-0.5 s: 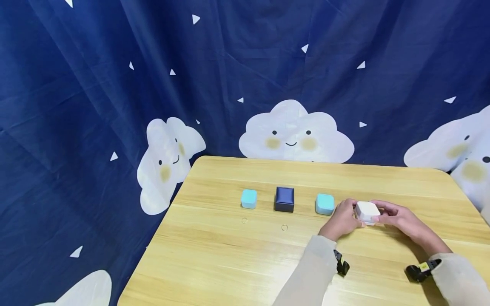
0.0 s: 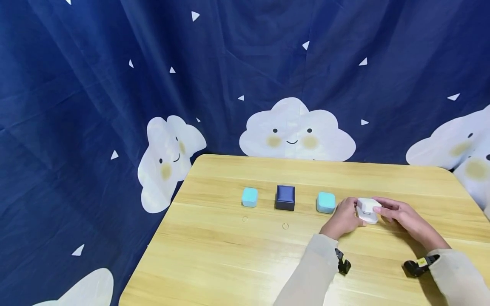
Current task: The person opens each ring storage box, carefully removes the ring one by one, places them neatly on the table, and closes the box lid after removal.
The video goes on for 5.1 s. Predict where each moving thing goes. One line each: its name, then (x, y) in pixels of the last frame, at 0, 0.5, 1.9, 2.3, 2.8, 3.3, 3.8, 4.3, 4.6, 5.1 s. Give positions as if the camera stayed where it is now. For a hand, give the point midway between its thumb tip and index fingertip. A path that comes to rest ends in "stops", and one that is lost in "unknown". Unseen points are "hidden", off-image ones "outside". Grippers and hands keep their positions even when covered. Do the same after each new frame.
thin metal ring: (367, 212) (367, 212) (367, 212) (367, 212) (367, 212) (367, 212) (368, 211) (370, 217) (371, 222) (372, 233)
right hand: (374, 204) (378, 205) (372, 212) (370, 213) (370, 213) (369, 212) (371, 210) (370, 215) (372, 222) (374, 231)

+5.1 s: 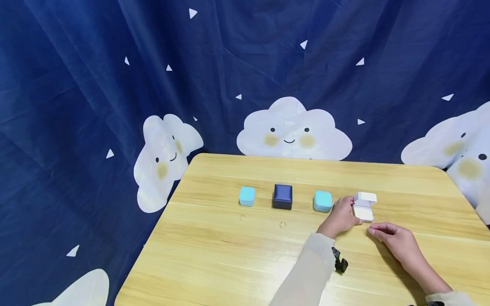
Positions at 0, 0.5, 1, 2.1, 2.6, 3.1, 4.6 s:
thin metal ring: (368, 231) (368, 239) stops
right hand: (370, 229) (370, 239) (370, 239) (377, 195) (374, 196) (372, 197) unknown

